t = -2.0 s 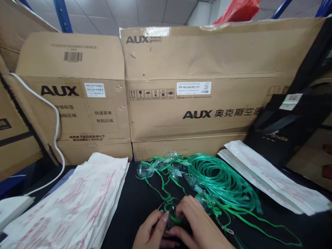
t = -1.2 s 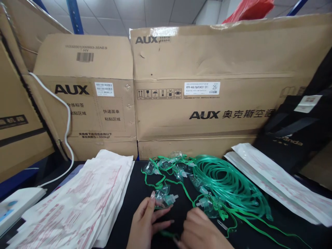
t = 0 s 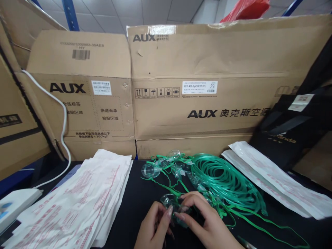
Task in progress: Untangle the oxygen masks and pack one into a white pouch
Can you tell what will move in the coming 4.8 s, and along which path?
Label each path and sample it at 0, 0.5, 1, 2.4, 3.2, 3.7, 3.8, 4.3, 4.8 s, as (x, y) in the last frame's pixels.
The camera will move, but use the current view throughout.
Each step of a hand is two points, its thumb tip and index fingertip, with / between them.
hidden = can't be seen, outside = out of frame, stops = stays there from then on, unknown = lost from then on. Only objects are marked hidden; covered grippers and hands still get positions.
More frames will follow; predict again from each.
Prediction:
clear green oxygen mask with strap: (172, 206) (174, 206) (171, 214) (175, 226) (178, 213) (181, 208) (181, 208) (176, 226) (173, 215)
left hand: (172, 209)/(171, 219) (170, 210)/(172, 205) (166, 217)/(172, 217) (165, 214)/(171, 228) (179, 220)/(177, 218) (170, 206)/(175, 218) (169, 205)/(174, 217) (166, 214)/(172, 217) (165, 210)/(170, 206)
right hand: (182, 211)/(184, 210) (185, 218)/(182, 219) (180, 223)/(180, 230) (180, 223)/(180, 231) (184, 202)/(182, 211) (187, 194)/(185, 203) (187, 198)/(184, 207) (182, 220)/(180, 227) (185, 220)/(176, 223)

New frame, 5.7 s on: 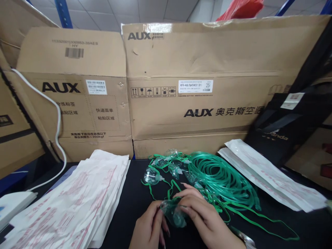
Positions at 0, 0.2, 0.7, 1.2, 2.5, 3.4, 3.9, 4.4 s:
clear green oxygen mask with strap: (174, 213) (171, 217) (177, 232) (176, 233) (177, 226) (176, 237) (173, 183) (173, 183)
small metal nose clip: hidden hidden hidden hidden (170, 212) (158, 199) (171, 217) (174, 219)
left hand: (163, 207)/(169, 207) (161, 207)/(164, 209) (169, 216)/(169, 226) (169, 218)/(169, 231) (166, 213)/(169, 227) (159, 198)/(160, 218) (170, 218)/(166, 238) (175, 228)/(169, 244)
right hand: (184, 207)/(179, 216) (183, 210)/(177, 217) (180, 215)/(177, 224) (186, 221)/(178, 235) (182, 209)/(181, 220) (181, 222)/(175, 231) (176, 223)/(178, 230) (176, 213)/(176, 226)

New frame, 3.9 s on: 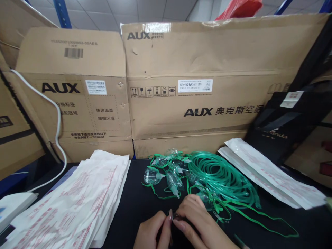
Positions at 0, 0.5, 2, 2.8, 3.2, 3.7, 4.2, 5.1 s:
clear green oxygen mask with strap: (174, 182) (174, 182) (174, 182) (173, 189) (175, 187) (171, 206) (167, 208) (159, 217)
small metal nose clip: (172, 216) (176, 218) (171, 199) (173, 204) (173, 207) stops
left hand: (171, 217)/(168, 237) (176, 227)/(171, 243) (164, 206)/(169, 205) (174, 227)/(178, 206) (164, 215)/(170, 194) (164, 200)/(165, 189) (160, 195)/(159, 187) (158, 193)/(161, 205)
right hand: (177, 222)/(179, 229) (178, 212)/(177, 225) (180, 198)/(173, 195) (177, 193)/(177, 192) (184, 185)/(187, 192) (182, 211)/(175, 214) (188, 189)/(189, 184) (182, 219)/(181, 232)

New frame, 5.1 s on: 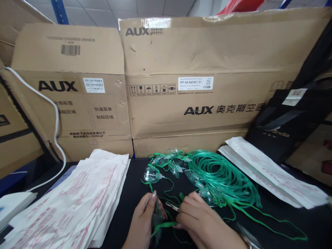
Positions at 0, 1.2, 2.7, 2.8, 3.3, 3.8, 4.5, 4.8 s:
clear green oxygen mask with strap: (159, 216) (166, 222) (153, 192) stops
clear green oxygen mask with strap: (207, 197) (207, 197) (207, 197) (207, 197) (202, 197) (182, 191) (184, 189) (184, 192)
left hand: (158, 192)/(160, 205) (170, 203)/(172, 210) (162, 215)/(166, 192) (165, 217)/(171, 198) (165, 217)/(176, 207) (170, 220)/(170, 200) (165, 214)/(171, 205) (171, 213)/(175, 210)
right hand: (182, 219)/(181, 231) (171, 236)/(173, 245) (213, 174)/(210, 165) (210, 189)/(205, 181) (195, 187)/(192, 191) (197, 188)/(188, 178) (215, 205)/(210, 206) (195, 209)/(195, 200)

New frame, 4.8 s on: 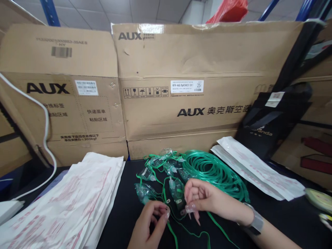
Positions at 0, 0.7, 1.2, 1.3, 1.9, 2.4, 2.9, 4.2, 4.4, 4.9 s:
left hand: (165, 212)/(169, 210) (180, 236)/(178, 244) (181, 243)/outside (181, 242)/outside (179, 232)/(176, 244) (180, 232)/(180, 246) (178, 226)/(175, 240) (164, 203)/(155, 214) (166, 210)/(156, 213) (166, 225)/(165, 214)
right hand: (187, 207)/(188, 199) (172, 219)/(181, 228) outside outside (172, 221)/(184, 236) (170, 218)/(183, 236) (171, 232)/(184, 236) (188, 179)/(194, 177) (189, 183)/(191, 174) (177, 193)/(178, 195)

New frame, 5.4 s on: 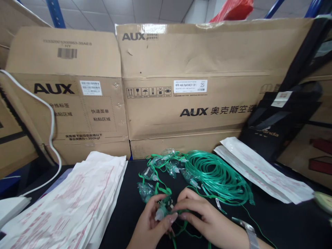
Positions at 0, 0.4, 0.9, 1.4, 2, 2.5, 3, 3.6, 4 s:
clear green oxygen mask with strap: (164, 208) (164, 203) (164, 203) (163, 206) (166, 204) (164, 209) (167, 210) (156, 207) (154, 207)
left hand: (173, 212)/(167, 199) (161, 197)/(164, 203) (159, 197)/(165, 206) (167, 204)/(168, 203) (172, 211)/(171, 203) (165, 201)/(168, 206) (170, 204)/(174, 204) (158, 193)/(161, 202) (156, 194)/(159, 201)
right hand: (181, 211)/(172, 212) (181, 210)/(177, 204) (181, 200)/(181, 198) (184, 199)/(179, 198) (178, 212)/(178, 215) (177, 235)/outside (182, 219)/(179, 233) (182, 233)/outside (186, 242)/outside

